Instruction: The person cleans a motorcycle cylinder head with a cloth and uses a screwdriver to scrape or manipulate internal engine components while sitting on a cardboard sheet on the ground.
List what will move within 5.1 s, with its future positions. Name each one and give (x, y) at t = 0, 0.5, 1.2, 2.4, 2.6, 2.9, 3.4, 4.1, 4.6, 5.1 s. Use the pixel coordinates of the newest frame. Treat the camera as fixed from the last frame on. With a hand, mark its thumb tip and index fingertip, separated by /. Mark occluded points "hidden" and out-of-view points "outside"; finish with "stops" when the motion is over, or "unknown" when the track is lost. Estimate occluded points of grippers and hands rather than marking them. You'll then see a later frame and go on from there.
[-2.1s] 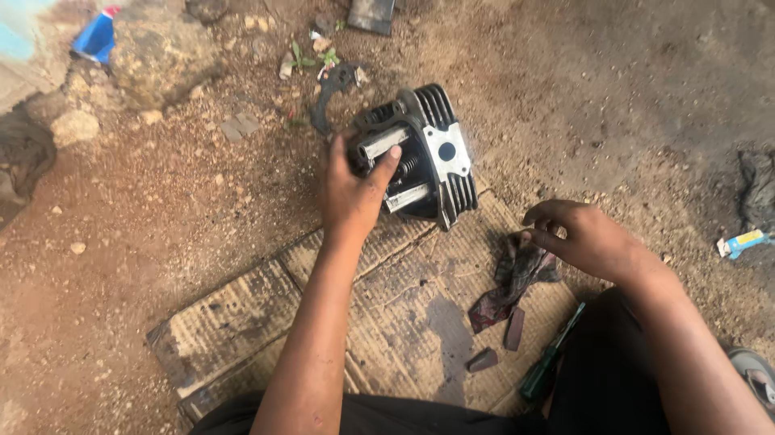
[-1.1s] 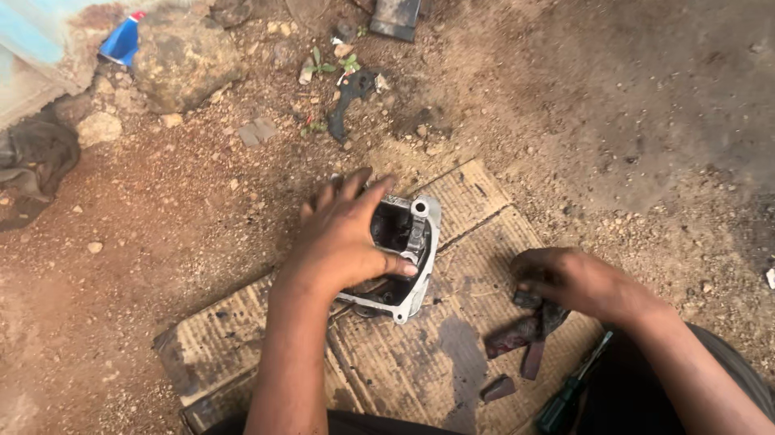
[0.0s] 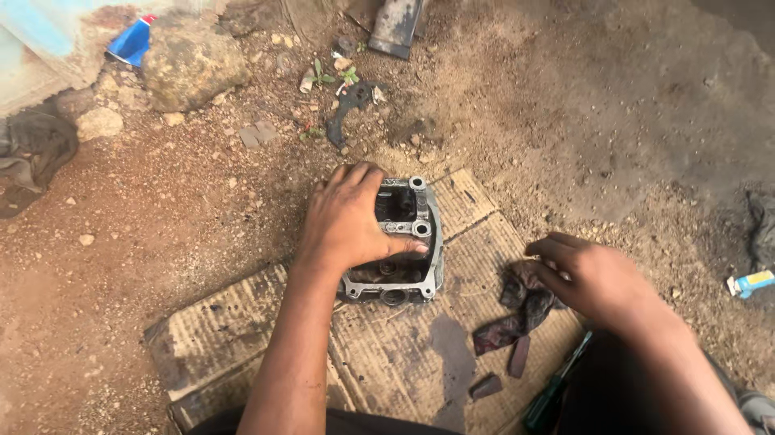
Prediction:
metal motorcycle cylinder head: (385, 239) (402, 231) (412, 219) (422, 223) stops
dark maroon patterned cloth: (518, 304) (529, 289) (503, 287) (471, 331) (475, 329) (477, 331) (478, 333) stops
left hand: (421, 254)/(377, 167) (441, 230)/(379, 159) (454, 207)/(389, 170) (460, 221)/(424, 163) (455, 254)/(452, 238) (463, 273)/(450, 275) (430, 287)/(430, 288) (450, 282)/(442, 279) (457, 262)/(454, 262) (449, 258)/(449, 264)
right hand: (530, 268)/(527, 246) (520, 339)/(503, 319) (461, 285)/(455, 264) (475, 278)/(464, 270) (475, 277)/(480, 266) (470, 272)/(472, 267) (486, 273)/(481, 264) (466, 290)/(458, 272) (464, 287)/(454, 271) (463, 286)/(451, 267)

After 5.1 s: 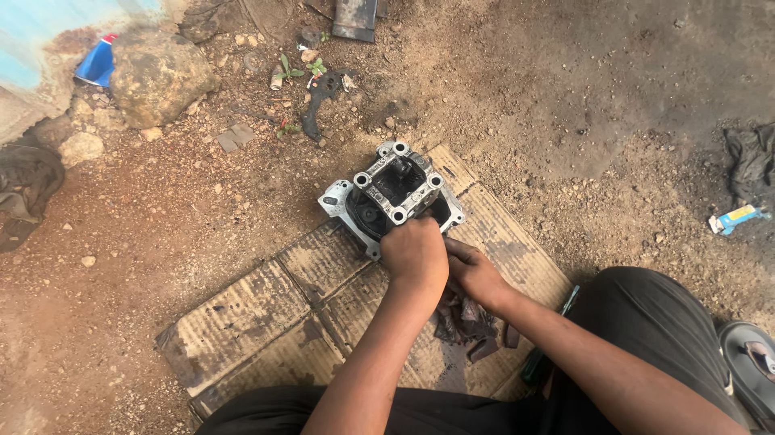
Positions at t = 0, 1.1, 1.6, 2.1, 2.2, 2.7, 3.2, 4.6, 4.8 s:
dark maroon patterned cloth: (460, 308) (460, 263) (492, 223) (494, 252) (495, 258) (497, 288) (497, 234) (472, 260) (461, 255)
left hand: (424, 234)/(425, 240) (464, 204)/(460, 211) (443, 243)/(443, 188) (451, 232)/(442, 190) (449, 218)/(447, 193) (409, 185)/(384, 140) (426, 202)/(390, 146) stops
right hand: (442, 261)/(431, 245) (452, 240)/(451, 231) (509, 224)/(502, 214) outside/(769, 216) (728, 245)/(713, 233) (492, 279)/(493, 291) (492, 220)/(496, 205) (438, 273)/(424, 255) (466, 234)/(455, 227)

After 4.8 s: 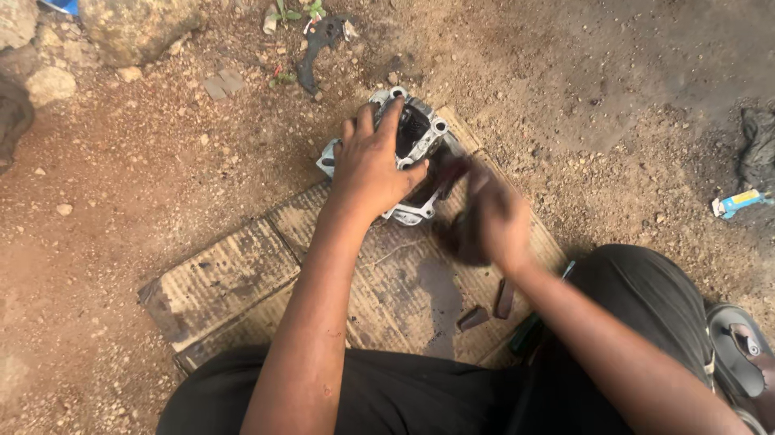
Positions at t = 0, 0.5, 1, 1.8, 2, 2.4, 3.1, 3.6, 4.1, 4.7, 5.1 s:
dark maroon patterned cloth: (463, 224) (450, 233) (448, 234) (447, 234) (453, 233) (506, 226) (481, 241) (464, 273) stops
long reddish-brown abrasive stone: (504, 298) (504, 298) (504, 298) (504, 298) (504, 298) (504, 298) (504, 298) (504, 298) (502, 288) (499, 276) (497, 268)
left hand: (426, 167)/(395, 95) (428, 170)/(387, 89) (426, 152)/(375, 85) (411, 126)/(381, 78) (403, 135)/(375, 83) (398, 143)/(375, 87) (398, 140)/(377, 88) (401, 142)/(380, 90) (398, 139)/(368, 86) stops
right hand: (470, 201)/(459, 194) (451, 208)/(445, 207) (415, 247)/(409, 210) (436, 245)/(428, 207) (437, 249)/(413, 213) (521, 190)/(514, 173) (504, 237)/(488, 253) (517, 301)/(526, 294) (506, 304)/(509, 287) (486, 291)/(494, 261) (501, 284)/(496, 272)

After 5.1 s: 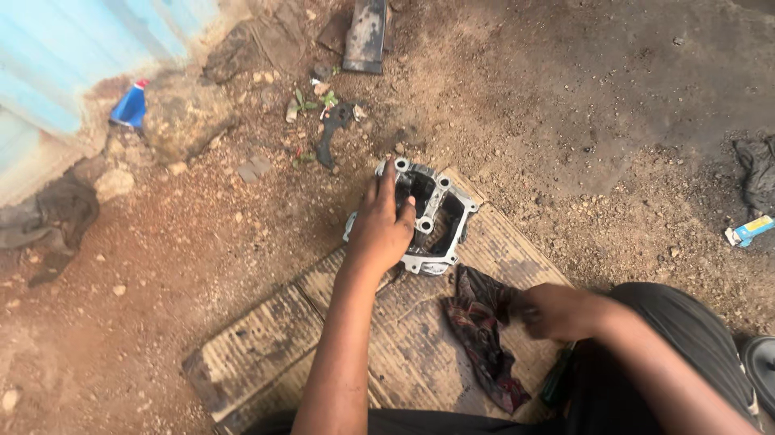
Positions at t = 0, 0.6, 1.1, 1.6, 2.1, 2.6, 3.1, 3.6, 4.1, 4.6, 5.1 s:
long reddish-brown abrasive stone: (518, 314) (449, 221) (444, 222) (447, 219) (448, 219) (446, 226) (451, 217) (450, 222) (453, 220) (453, 214) (457, 239)
right hand: (524, 330)/(518, 318) (444, 223)/(449, 214) (445, 236)/(444, 221) (446, 231)/(447, 220) (445, 230)/(447, 225) (454, 236)/(451, 223) (446, 217)/(451, 215) (441, 224)/(446, 224) (443, 216)/(449, 218) (448, 215)/(455, 215) (446, 245)/(454, 254)

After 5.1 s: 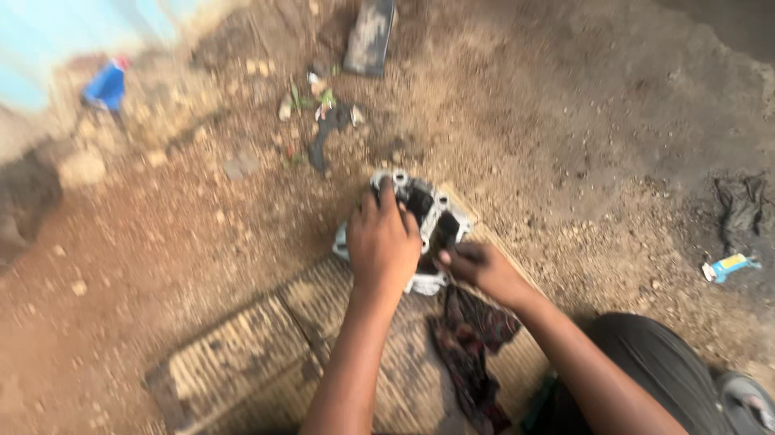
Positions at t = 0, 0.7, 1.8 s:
long reddish-brown abrasive stone: (451, 254) (513, 241) (513, 241)
green-handled screwdriver: (545, 393) (545, 393) (546, 365)
left hand: (407, 209)/(383, 173) (445, 238)/(391, 172) (438, 216)/(385, 158)
right hand: (441, 260)/(448, 269) (546, 416)/(536, 383) (549, 384)/(537, 354)

